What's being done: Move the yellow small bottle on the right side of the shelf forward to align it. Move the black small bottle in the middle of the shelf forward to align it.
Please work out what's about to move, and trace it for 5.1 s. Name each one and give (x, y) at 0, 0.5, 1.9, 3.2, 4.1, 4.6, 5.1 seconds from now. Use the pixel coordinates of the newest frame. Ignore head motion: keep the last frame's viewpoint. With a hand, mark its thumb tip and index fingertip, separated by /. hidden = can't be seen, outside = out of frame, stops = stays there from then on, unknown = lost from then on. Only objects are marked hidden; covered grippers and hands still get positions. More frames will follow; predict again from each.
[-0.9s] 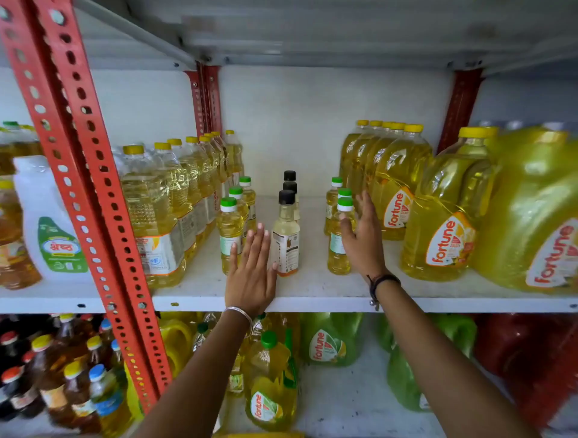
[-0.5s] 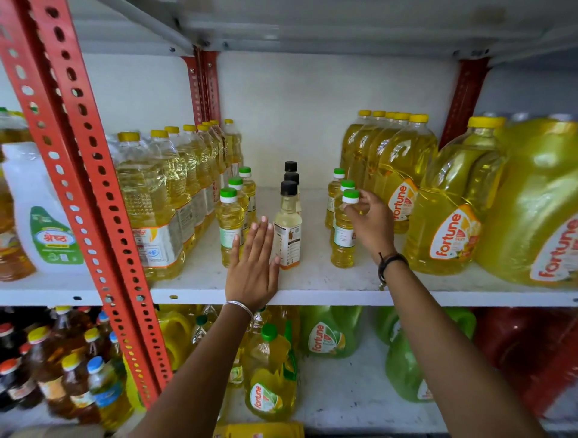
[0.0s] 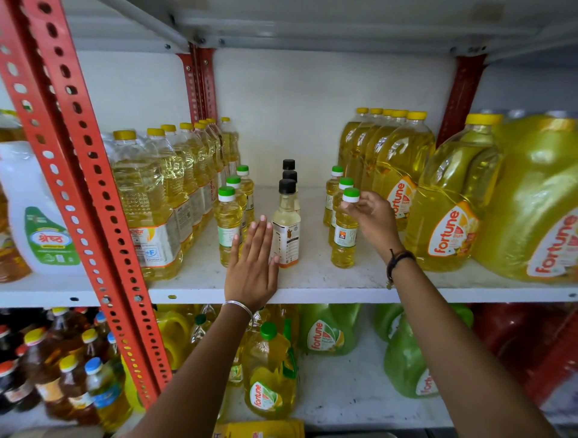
small yellow oil bottle with green cap: (346, 230) (346, 230) (359, 245) stops
small pale bottle with black cap: (286, 226) (286, 226) (286, 226) (288, 229) (289, 238) (289, 242) (288, 237)
left hand: (276, 254)/(266, 222) (276, 254)/(266, 223) (276, 255)/(266, 224) (246, 259)/(239, 227) (247, 260)/(240, 228) (247, 260)/(239, 228) (239, 256)/(228, 223)
right hand: (341, 205)/(350, 196) (337, 202)/(352, 200) (349, 223)/(362, 213) (275, 203)/(298, 201) (277, 213)/(296, 214) (278, 216)/(297, 214) (282, 214)/(306, 205)

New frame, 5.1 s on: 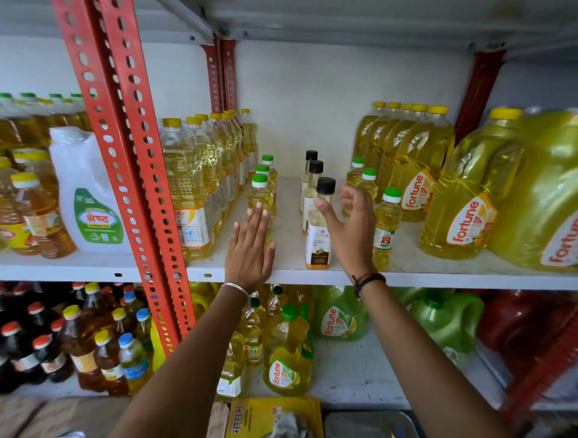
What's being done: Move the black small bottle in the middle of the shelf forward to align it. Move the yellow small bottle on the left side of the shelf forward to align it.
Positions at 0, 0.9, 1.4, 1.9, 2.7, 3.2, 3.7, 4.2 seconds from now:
small yellow oil bottle with green cap: (259, 208) (259, 214) (257, 214) (256, 216) (259, 216) (255, 223) (253, 228) (252, 228)
left hand: (271, 239)/(261, 208) (219, 232)/(208, 200) stops
right hand: (317, 199)/(337, 191) (259, 191)/(264, 177) (247, 185)/(260, 184) (249, 190)/(257, 187) (248, 186)/(261, 187) (249, 193)/(258, 191) (246, 196)/(254, 193) (244, 197)/(253, 195)

